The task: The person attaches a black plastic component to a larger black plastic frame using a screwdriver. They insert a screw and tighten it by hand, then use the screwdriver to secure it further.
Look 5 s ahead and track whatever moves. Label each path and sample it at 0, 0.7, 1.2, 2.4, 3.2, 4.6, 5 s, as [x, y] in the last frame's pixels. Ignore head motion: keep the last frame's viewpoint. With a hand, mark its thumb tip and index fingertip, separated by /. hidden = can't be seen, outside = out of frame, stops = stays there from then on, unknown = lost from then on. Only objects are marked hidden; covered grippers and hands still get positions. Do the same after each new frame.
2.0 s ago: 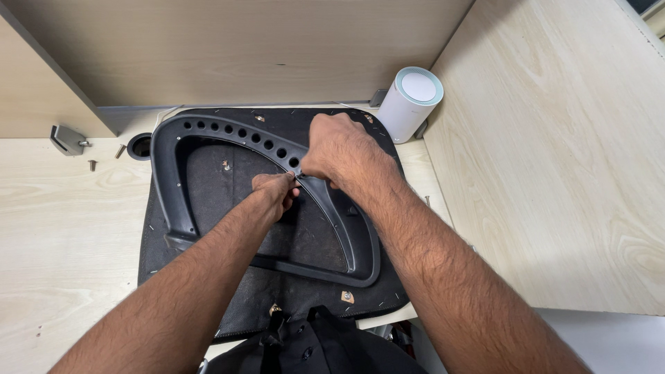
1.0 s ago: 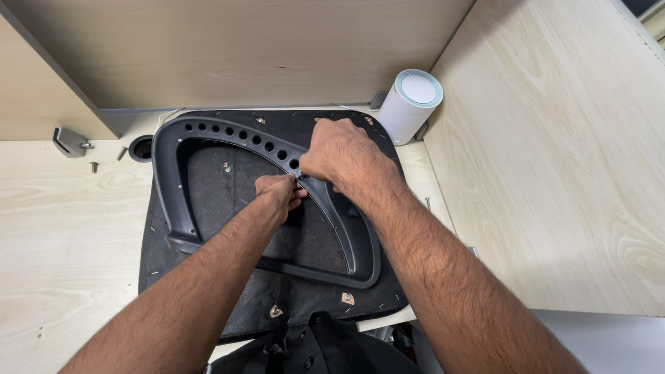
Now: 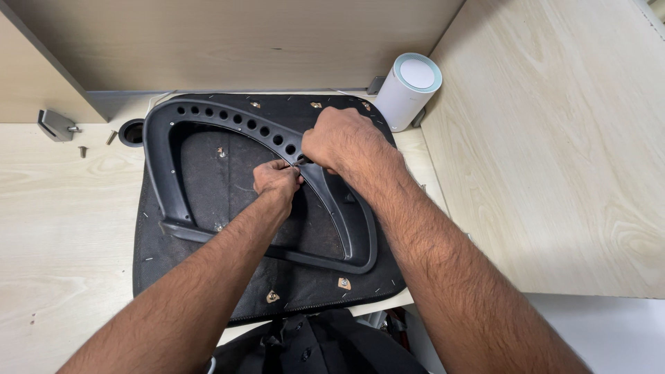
black plastic armrest frame: [266, 140] [266, 139] [267, 139] [283, 148] stops
screwdriver with dark handle: [302, 159] [304, 158] [311, 150] [345, 142] [339, 141] [342, 129] [325, 124]
right hand: [318, 144]/[330, 162] [327, 154]/[332, 149] [329, 153]/[321, 139] [361, 157]/[351, 169] [330, 162]/[340, 168] [324, 160]/[347, 153] [325, 144]/[337, 145]

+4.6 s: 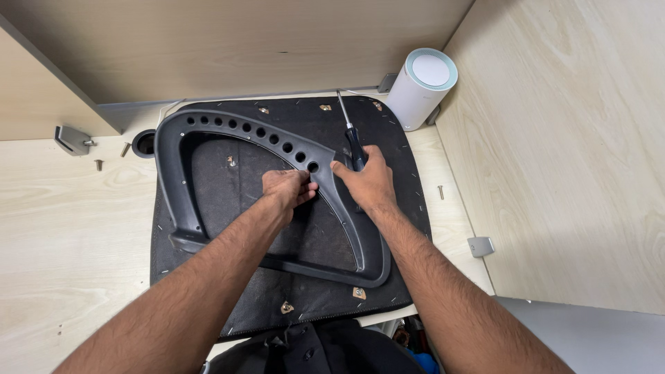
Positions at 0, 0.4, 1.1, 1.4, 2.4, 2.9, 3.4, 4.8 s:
black plastic armrest frame: [287, 157] [286, 156] [287, 157] [285, 157] [285, 156] [272, 146] [274, 147] [265, 141]
screwdriver with dark handle: [351, 132] [333, 128] [357, 171] [336, 158] hidden hidden hidden hidden
left hand: [305, 172]/[310, 177] [300, 170]/[306, 177] [298, 170]/[304, 176] [298, 172]/[305, 177] [300, 172]/[302, 176] [288, 163]/[301, 173] [292, 171]/[302, 177] [297, 174]/[306, 178]
right hand: [333, 165]/[357, 156] [333, 149]/[346, 150] [346, 178]/[349, 167] [349, 171]/[351, 171] [346, 138]/[340, 132] [301, 177]/[308, 171] [302, 176]/[309, 174] [304, 182]/[314, 171]

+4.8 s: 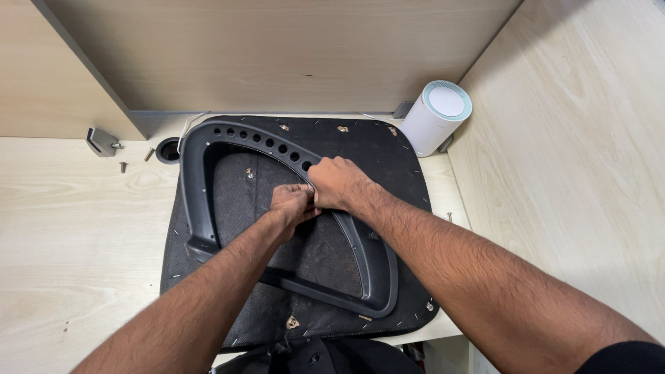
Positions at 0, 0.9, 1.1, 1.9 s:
black plastic armrest frame: [283, 158] [302, 173] [298, 171] [297, 170]
right hand: [318, 199]/[328, 189] [365, 193]/[370, 191] [361, 202]/[365, 195] [379, 147]/[394, 143]

